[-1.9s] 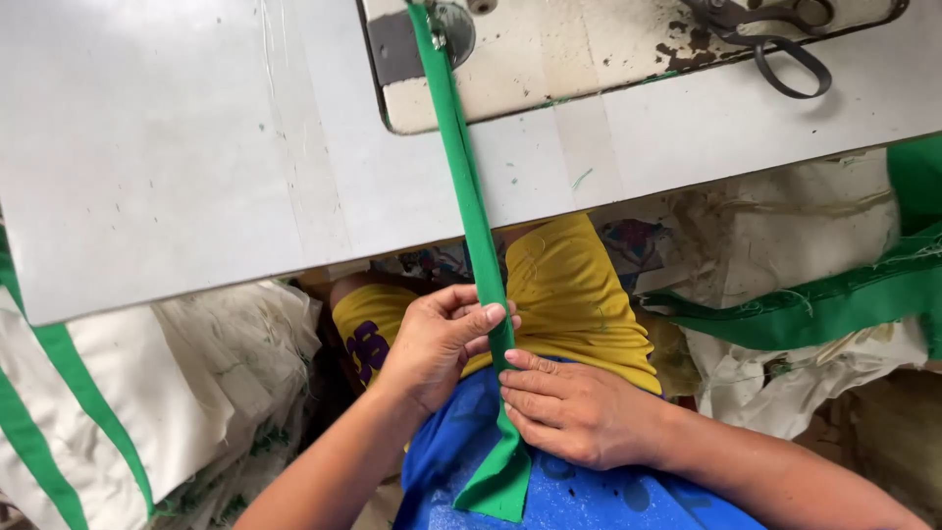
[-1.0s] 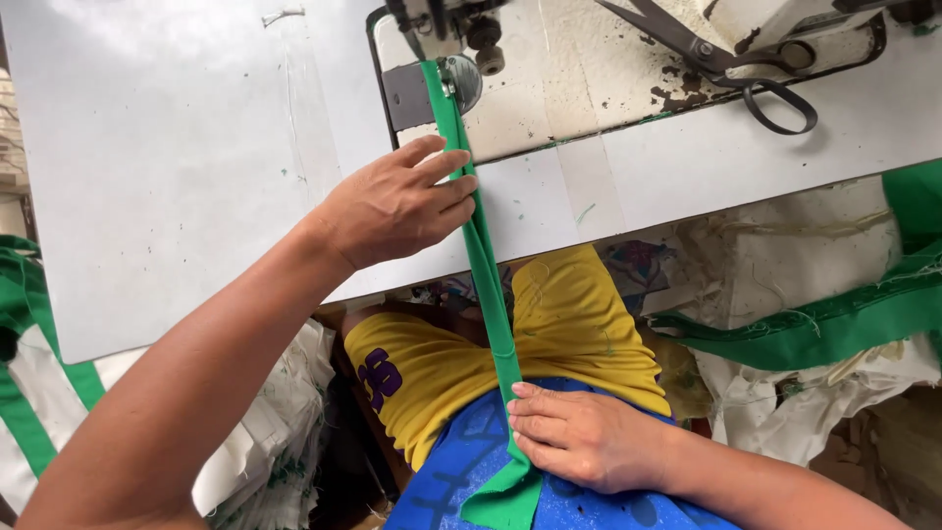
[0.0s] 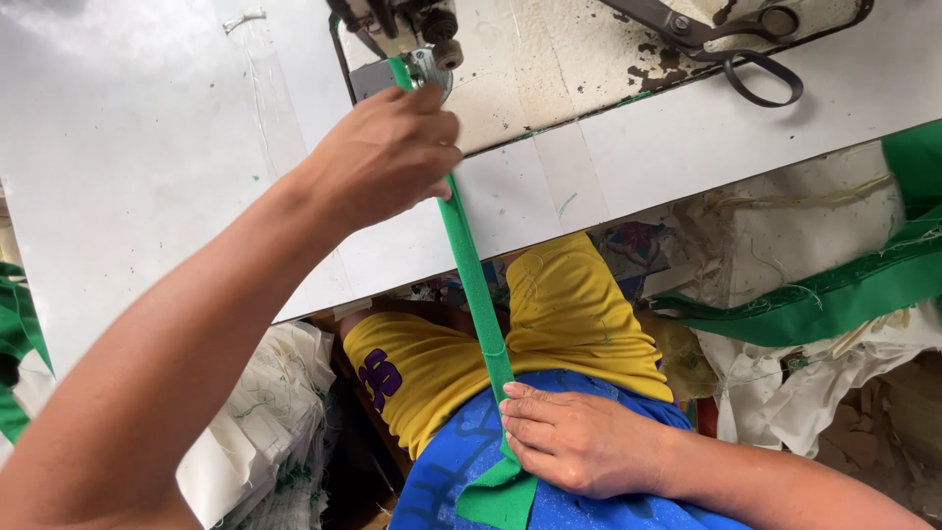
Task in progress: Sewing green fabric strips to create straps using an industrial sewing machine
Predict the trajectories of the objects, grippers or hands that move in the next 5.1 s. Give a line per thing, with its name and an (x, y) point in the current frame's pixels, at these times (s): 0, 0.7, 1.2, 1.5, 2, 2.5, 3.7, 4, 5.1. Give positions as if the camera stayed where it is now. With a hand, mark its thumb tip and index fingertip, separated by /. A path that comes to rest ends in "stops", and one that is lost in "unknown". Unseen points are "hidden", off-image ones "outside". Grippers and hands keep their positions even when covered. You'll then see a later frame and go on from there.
green fabric strip: (475, 283) (470, 280) (456, 262) (451, 254) (456, 249) (442, 219) (427, 172) (422, 153) (405, 113)
left hand: (452, 209)/(430, 174) (455, 219)/(442, 175) (448, 213)/(434, 177) (431, 167)/(418, 134) (460, 229)/(436, 183) (434, 163)/(412, 116) (423, 150)/(414, 131) (420, 153)/(412, 144) (410, 166)/(404, 130)
right hand: (511, 448)/(511, 439) (512, 451)/(510, 441) (489, 418)/(488, 412) (473, 375)/(471, 369) (483, 369)/(474, 358) (457, 297)/(448, 291) (446, 219)/(435, 214) (443, 204)/(435, 201) (427, 139)/(415, 132)

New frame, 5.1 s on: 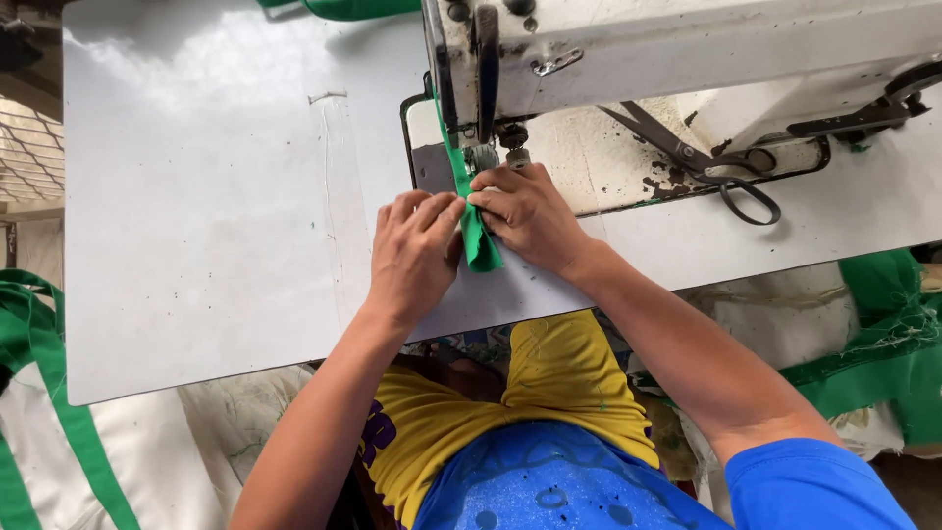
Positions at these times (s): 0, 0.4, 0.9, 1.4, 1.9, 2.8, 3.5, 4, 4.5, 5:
left hand: (460, 231)/(463, 202) (490, 265)/(461, 247) (452, 257)/(445, 228) (441, 237)/(447, 249) (451, 249)/(449, 255) (460, 267)/(458, 264) (457, 264)/(464, 254) (461, 265)/(460, 253) (482, 257)/(481, 243) (469, 246)/(472, 238)
right hand: (477, 211)/(468, 204) (503, 251)/(501, 252) (494, 235)/(484, 257) (477, 249)/(479, 275) (474, 249)/(473, 276) (477, 262)/(471, 282) (497, 266)/(472, 283) (476, 272)/(483, 270) (482, 281)/(481, 271) (470, 284)/(471, 251)

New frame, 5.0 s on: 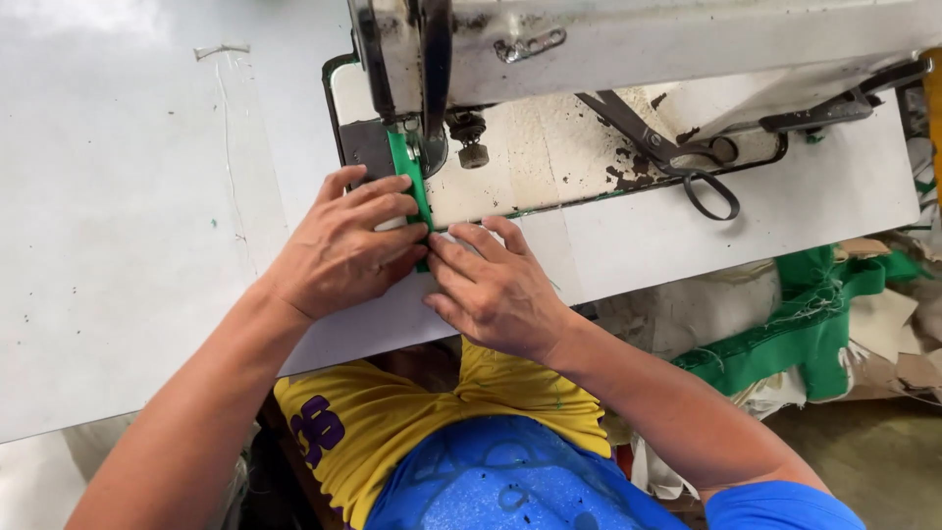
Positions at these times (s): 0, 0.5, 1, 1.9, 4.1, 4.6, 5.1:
green fabric strip: (408, 166) (384, 124) (345, 17) hidden (361, 12) stops
green fabric strip: hidden hidden hidden hidden (384, 360) (437, 361) (491, 363)
left hand: (420, 247)/(423, 236) (416, 222)/(415, 211) (407, 162)/(404, 143) unknown
right hand: (423, 294)/(423, 255) (420, 260)/(422, 206) (449, 282)/(455, 231) (728, 409)/(729, 421) unknown

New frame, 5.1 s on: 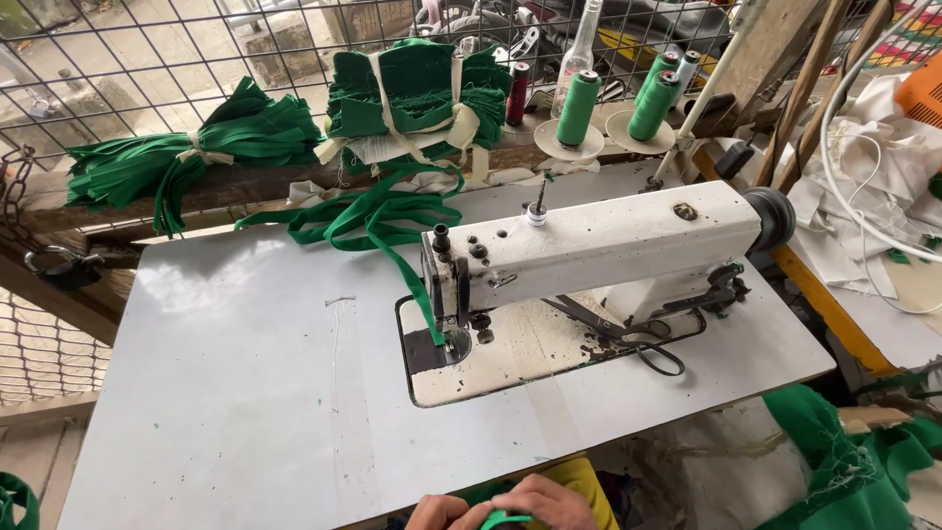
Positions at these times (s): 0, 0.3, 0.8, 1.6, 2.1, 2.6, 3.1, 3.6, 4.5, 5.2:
green fabric strip: (503, 518) (494, 515) (504, 516) (493, 494) (494, 492) (479, 465) (461, 448) (462, 440) (465, 441) (470, 503)
left hand: (490, 513)/(486, 507) (495, 520)/(488, 497) outside/(508, 508) (483, 502)/(485, 492) (482, 505)/(476, 496) (468, 471)/(470, 456) (457, 460)/(461, 449) (455, 452)/(464, 439) (456, 450)/(471, 439) (476, 485)/(471, 464)
right hand: (500, 525)/(494, 512) (506, 521)/(494, 505) (512, 525)/(513, 495) (504, 512)/(504, 477) (515, 484)/(500, 472) (495, 465)/(490, 454) (473, 458)/(471, 445) (469, 445)/(471, 438) (471, 451)/(471, 441) (482, 475)/(471, 469)

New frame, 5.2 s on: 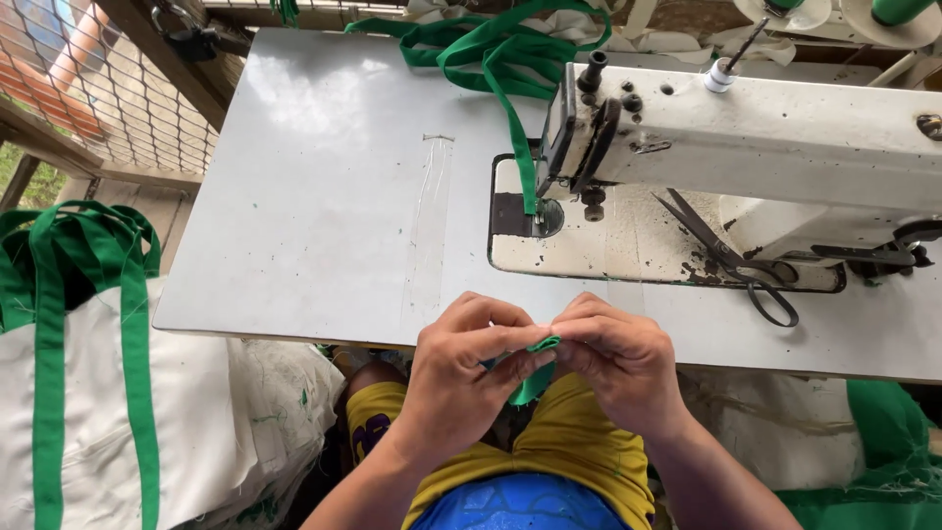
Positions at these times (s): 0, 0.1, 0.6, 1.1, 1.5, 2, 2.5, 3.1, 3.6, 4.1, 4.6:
green fabric strip: (537, 368) (539, 371) (528, 325) (530, 360) (509, 364) (515, 342) (503, 355) (505, 344) (532, 325) stops
left hand: (549, 354)/(552, 332) (552, 345)/(555, 334) (520, 287)/(520, 283) (523, 318)/(528, 314) (479, 299)/(483, 292) (483, 294)/(487, 292) (489, 291)/(484, 285) (499, 274)/(511, 235) (539, 246)/(540, 233) (537, 241)/(530, 233) (540, 240)/(531, 223)
right hand: (556, 347)/(546, 337) (552, 344)/(553, 327) (525, 330)/(531, 324) (545, 334)/(526, 329) (510, 345)/(505, 343) (501, 347)/(516, 333) (501, 352)/(507, 336) (511, 341)/(521, 320) (544, 293)/(534, 283) (537, 281)/(534, 276) (538, 276)/(534, 267)

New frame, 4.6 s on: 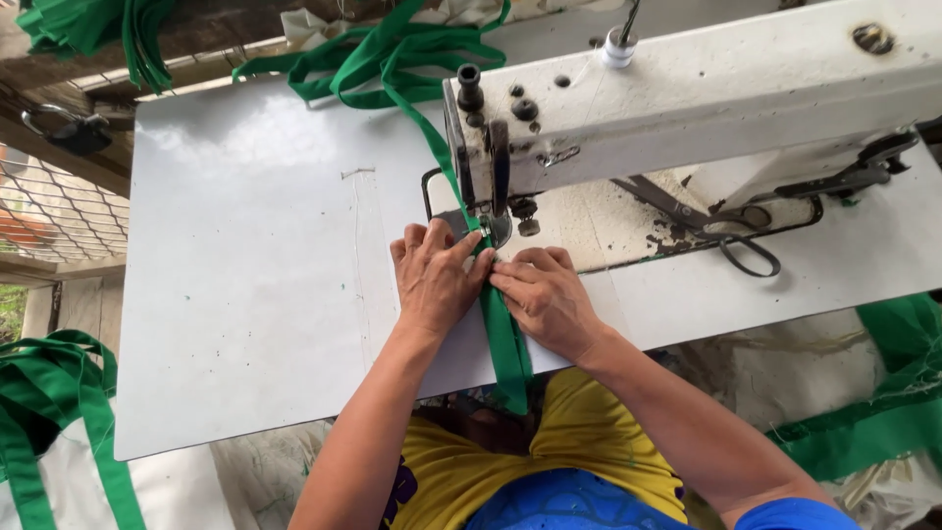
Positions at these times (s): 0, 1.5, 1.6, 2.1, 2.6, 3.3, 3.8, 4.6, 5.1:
green fabric strip: (506, 339) (503, 348) (498, 347) (498, 327) (530, 446) (534, 444) (530, 434) (522, 434) (523, 436)
left hand: (491, 255)/(478, 237) (483, 249)/(473, 222) (481, 262)/(471, 231) (513, 385)/(476, 371) outside outside outside outside outside
right hand: (500, 293)/(493, 284) (509, 432)/(514, 426) (511, 443)/(511, 439) (546, 405)/(545, 372) (565, 508)/(561, 506) outside outside outside outside

